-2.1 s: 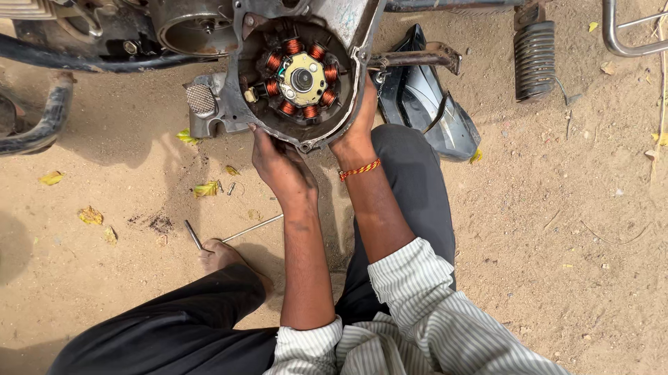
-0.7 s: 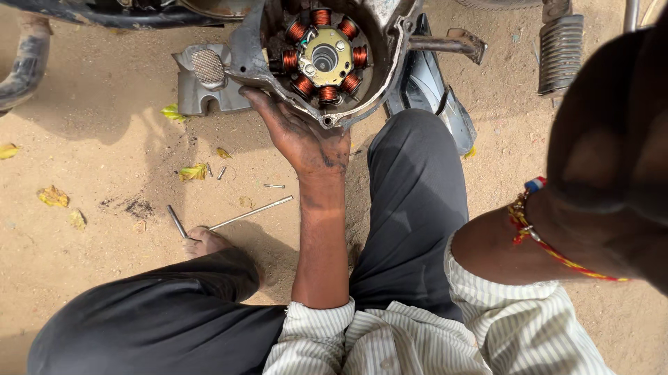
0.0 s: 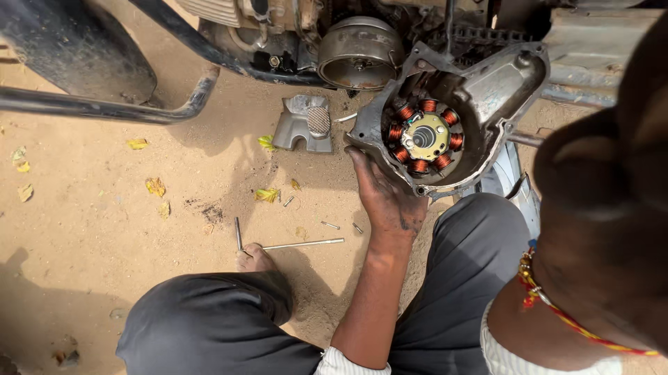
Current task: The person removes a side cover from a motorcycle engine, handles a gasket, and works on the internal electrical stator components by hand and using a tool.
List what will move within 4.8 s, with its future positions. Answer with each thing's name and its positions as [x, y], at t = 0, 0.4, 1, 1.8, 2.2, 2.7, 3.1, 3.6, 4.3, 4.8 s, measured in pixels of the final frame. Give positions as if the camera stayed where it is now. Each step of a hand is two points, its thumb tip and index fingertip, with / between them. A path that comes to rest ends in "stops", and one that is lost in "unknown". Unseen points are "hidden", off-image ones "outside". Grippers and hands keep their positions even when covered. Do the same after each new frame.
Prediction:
grey engine side cover with copper stator coils: [443, 120] [444, 110] [430, 123] [423, 117] [424, 114] [421, 110] [412, 112] [400, 113] [403, 108] [403, 108]
left hand: [348, 148]/[386, 113] [355, 161]/[386, 119] [335, 159]/[378, 123] [332, 157]/[374, 122] [333, 156]/[377, 122] [334, 153]/[376, 119] [333, 149]/[377, 115] [333, 146]/[369, 113] [335, 146]/[373, 116] [326, 148]/[373, 114]
right hand: [618, 130]/[564, 70] outside [456, 97]/[454, 57] [442, 86]/[442, 61] [434, 62]/[425, 34] [416, 64]/[407, 38] [398, 94]/[382, 71] [371, 118]/[362, 90] [350, 136]/[342, 102] [390, 178]/[381, 148]

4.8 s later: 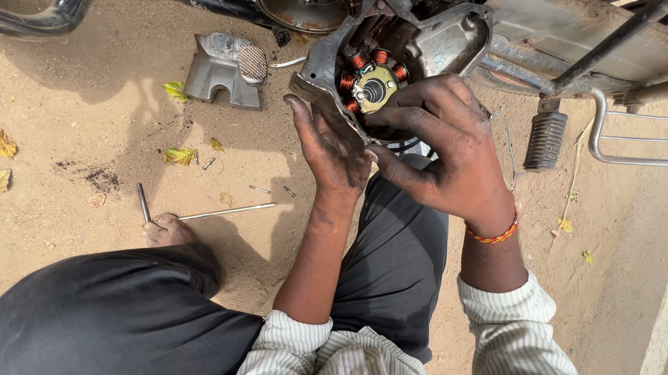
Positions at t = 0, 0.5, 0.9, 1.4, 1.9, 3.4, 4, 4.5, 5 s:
grey engine side cover with copper stator coils: [390, 71] [394, 70] [397, 69] [398, 71] [397, 72] [389, 73] [391, 74] [386, 80] [383, 84]
left hand: [286, 105]/[336, 72] [287, 108]/[334, 72] [293, 109]/[346, 79] [293, 110]/[342, 79] [291, 106]/[337, 75] [336, 110]/[337, 80] [340, 113]/[339, 83] [337, 115]/[332, 83] [327, 119]/[338, 90]
right hand: [377, 150]/[376, 114] [350, 155]/[361, 108] [346, 147]/[353, 112] [354, 158]/[348, 126] [369, 146]/[365, 122] [370, 147]/[372, 120] [355, 158]/[354, 136] [515, 97]/[516, 84] [487, 28]/[493, 7]

